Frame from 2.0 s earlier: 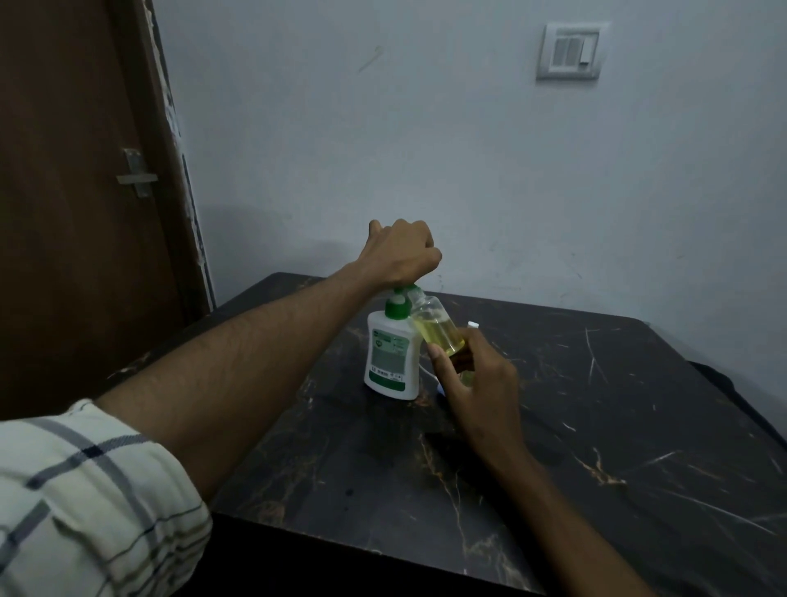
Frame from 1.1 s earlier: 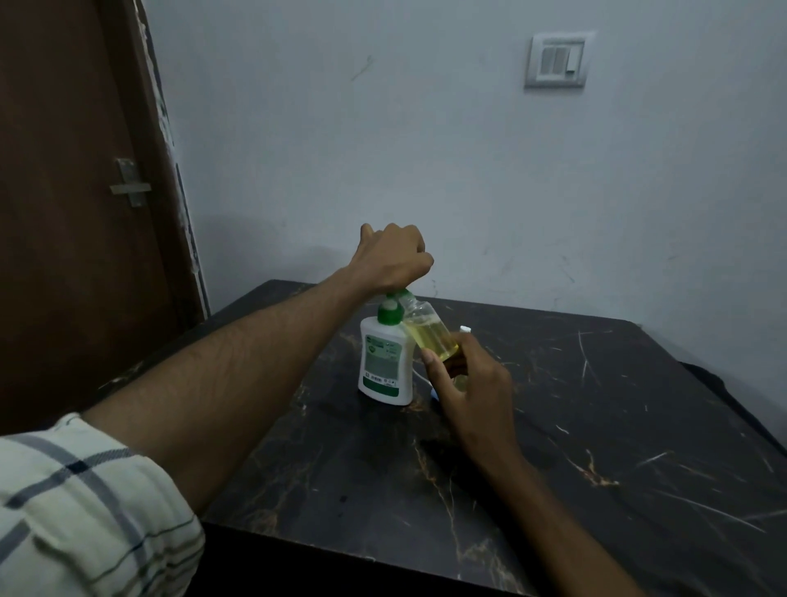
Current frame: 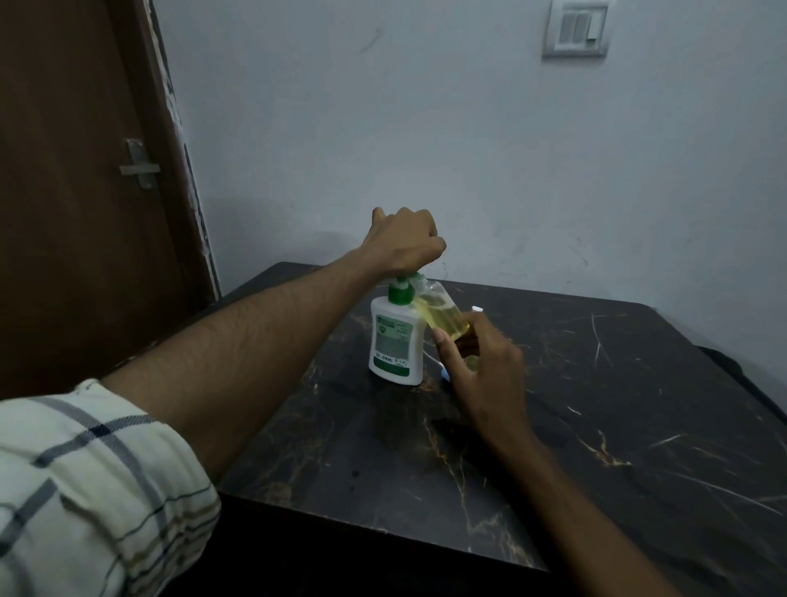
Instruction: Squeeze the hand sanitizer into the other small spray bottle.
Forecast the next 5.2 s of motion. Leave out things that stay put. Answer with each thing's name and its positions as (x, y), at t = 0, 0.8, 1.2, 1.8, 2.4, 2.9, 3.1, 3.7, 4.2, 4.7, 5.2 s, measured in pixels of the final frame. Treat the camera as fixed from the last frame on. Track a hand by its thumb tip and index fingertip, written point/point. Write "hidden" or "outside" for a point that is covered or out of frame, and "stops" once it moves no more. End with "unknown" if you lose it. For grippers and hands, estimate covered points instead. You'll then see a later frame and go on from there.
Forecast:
left hand: (429, 244)/(418, 244) (429, 246)/(421, 254) (432, 245)/(422, 252) (432, 245)/(420, 257) (431, 244)/(421, 260) (430, 241)/(417, 252) stops

